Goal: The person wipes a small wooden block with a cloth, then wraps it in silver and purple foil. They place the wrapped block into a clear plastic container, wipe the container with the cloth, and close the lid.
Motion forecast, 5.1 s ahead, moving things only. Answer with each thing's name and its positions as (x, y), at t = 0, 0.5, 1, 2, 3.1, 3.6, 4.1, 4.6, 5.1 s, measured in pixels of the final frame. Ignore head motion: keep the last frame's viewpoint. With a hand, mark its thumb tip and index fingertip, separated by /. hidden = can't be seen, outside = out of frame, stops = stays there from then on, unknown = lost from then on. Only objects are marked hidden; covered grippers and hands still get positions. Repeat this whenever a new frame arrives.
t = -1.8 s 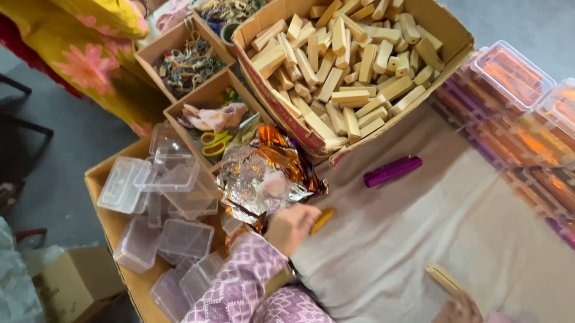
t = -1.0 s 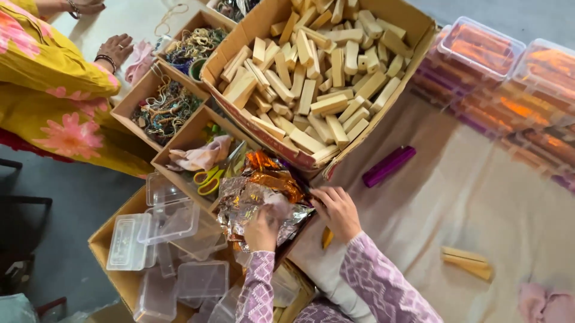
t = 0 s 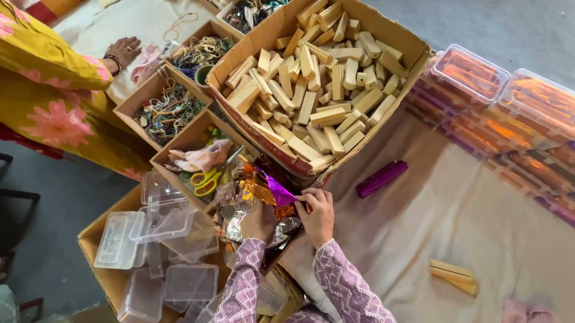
small bundle of wooden blocks: (453, 276) (453, 276) (453, 276) (453, 276) (453, 276) (453, 276) (453, 276) (453, 276) (439, 284)
silver and purple foil sheet: (279, 191) (313, 203) (389, 272) (435, 277) (417, 277) (398, 262) (393, 255) (376, 247) (392, 251)
pink cloth: (527, 313) (527, 313) (527, 313) (527, 313) (527, 313) (527, 313) outside outside outside
left hand: (276, 214)/(262, 205) (283, 210)/(269, 195) (285, 209)/(284, 201) (435, 322)/(445, 314) (420, 312)/(432, 308) (398, 302)/(408, 296) (388, 295)/(399, 282) (381, 288)/(388, 283) (388, 291)/(394, 287)
right hand: (296, 203)/(298, 198) (352, 226)/(355, 220) outside/(416, 321) outside outside outside outside outside (436, 294)/(446, 272)

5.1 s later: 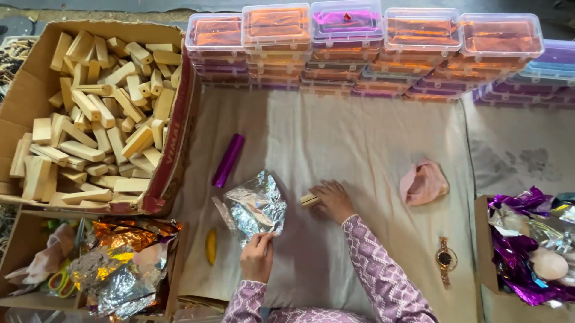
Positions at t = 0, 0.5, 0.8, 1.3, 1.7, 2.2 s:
small bundle of wooden blocks: (314, 198) (354, 194) (376, 232) (391, 263) (354, 237) (329, 199)
silver and purple foil sheet: (253, 207) (240, 220) (264, 204) (321, 182) (316, 179) (333, 179)
left hand: (270, 240)/(272, 234) (262, 251)/(262, 240) (286, 233)/(285, 221) (346, 236)/(342, 213) (350, 235)/(336, 209) (334, 244)/(333, 218)
right hand: (316, 208)/(310, 186) (349, 205)/(354, 190) (375, 244)/(381, 227) (387, 275)/(395, 258) (355, 250)/(360, 232) (330, 208)/(332, 191)

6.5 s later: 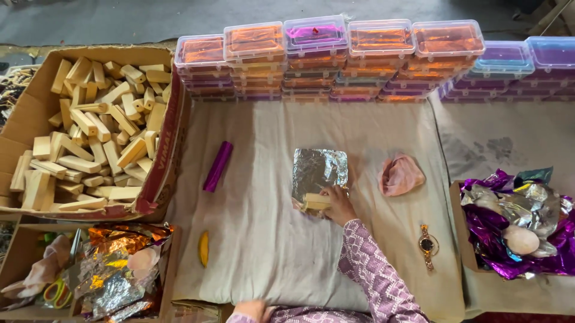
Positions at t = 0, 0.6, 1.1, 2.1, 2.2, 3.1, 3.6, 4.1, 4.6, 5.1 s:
small bundle of wooden blocks: (317, 202) (324, 197) (325, 203) (323, 201) (323, 201) (323, 202) (324, 204) (329, 201) hidden hidden
left hand: (271, 316)/(265, 316) (319, 207)/(323, 189) (315, 207)/(316, 190) (318, 207)/(314, 193) (317, 207)/(311, 192) (314, 208)/(316, 192) (315, 215)/(316, 199) (327, 208)/(325, 195) (318, 212)/(318, 194) (323, 214)/(321, 199)

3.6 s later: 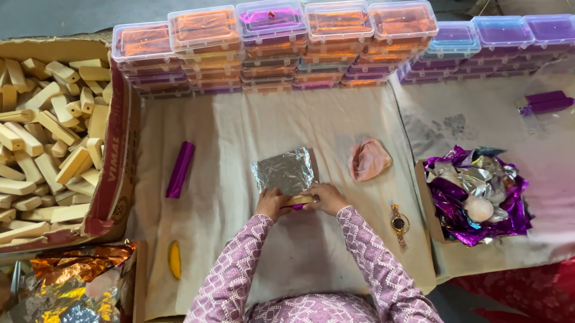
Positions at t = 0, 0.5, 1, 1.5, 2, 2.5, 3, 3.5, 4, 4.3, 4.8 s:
silver and purple foil sheet: (285, 177) (286, 178) (286, 182) (288, 182) (289, 183) (289, 182) (290, 185) stops
left hand: (292, 212)/(291, 196) (303, 204)/(300, 191) (295, 209)/(293, 190) (300, 210)/(297, 195) (297, 206)/(295, 195) (294, 202)/(290, 181) (290, 210)/(287, 186) (284, 212)/(280, 191) (288, 208)/(282, 190) (291, 207)/(292, 192) (292, 205)/(289, 194)

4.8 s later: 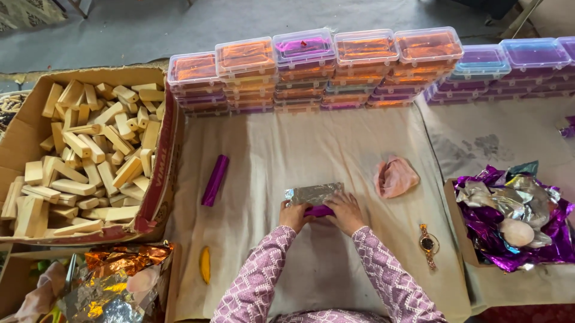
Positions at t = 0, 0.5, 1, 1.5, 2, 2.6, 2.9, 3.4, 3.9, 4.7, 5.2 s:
silver and purple foil sheet: (315, 200) (316, 203) (318, 212) (317, 214) (315, 214) (316, 215) (316, 216) (309, 215) (316, 216) (282, 207) (236, 181)
left hand: (315, 218)/(311, 207) (314, 216)/(308, 200) (313, 215)/(307, 208) (315, 214)/(304, 193) (314, 215)/(309, 200) (314, 213)/(309, 209) (313, 213)/(310, 209) (265, 239)/(260, 231) (314, 224)/(312, 206) (279, 218)/(275, 204) (237, 194)/(226, 185)
right hand: (327, 218)/(324, 201) (327, 219)/(325, 198) (323, 219)/(327, 205) (323, 221)/(326, 207) (323, 221)/(326, 207) (323, 219)/(325, 195) (323, 218)/(323, 202) (322, 218)/(322, 207) (325, 217)/(323, 207) (337, 217)/(342, 204) (339, 218)/(344, 205)

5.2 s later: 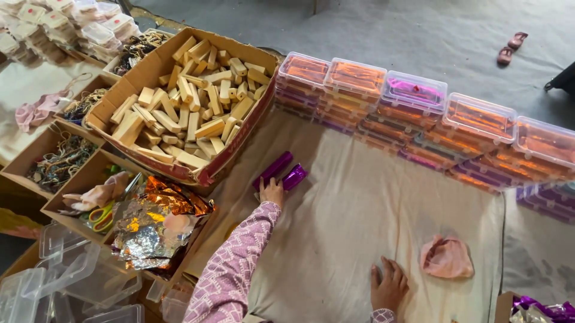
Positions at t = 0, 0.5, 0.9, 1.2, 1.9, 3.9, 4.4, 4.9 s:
pink cloth: (447, 257) (447, 257) (447, 257) (447, 257) (447, 257) (397, 252) (395, 247) (394, 235)
left hand: (287, 191)/(281, 179) (282, 185)/(276, 175) (279, 179)/(274, 174) (281, 182)/(275, 175) (279, 182)/(277, 172) outside (264, 247)/(264, 242) (151, 281)/(139, 279)
right hand: (374, 266)/(384, 257) (374, 267)/(383, 257) (371, 268)/(381, 258) (373, 267)/(383, 257) (375, 267)/(384, 257) (394, 265)/(393, 254) (392, 261)/(389, 251) (393, 249)/(388, 241)

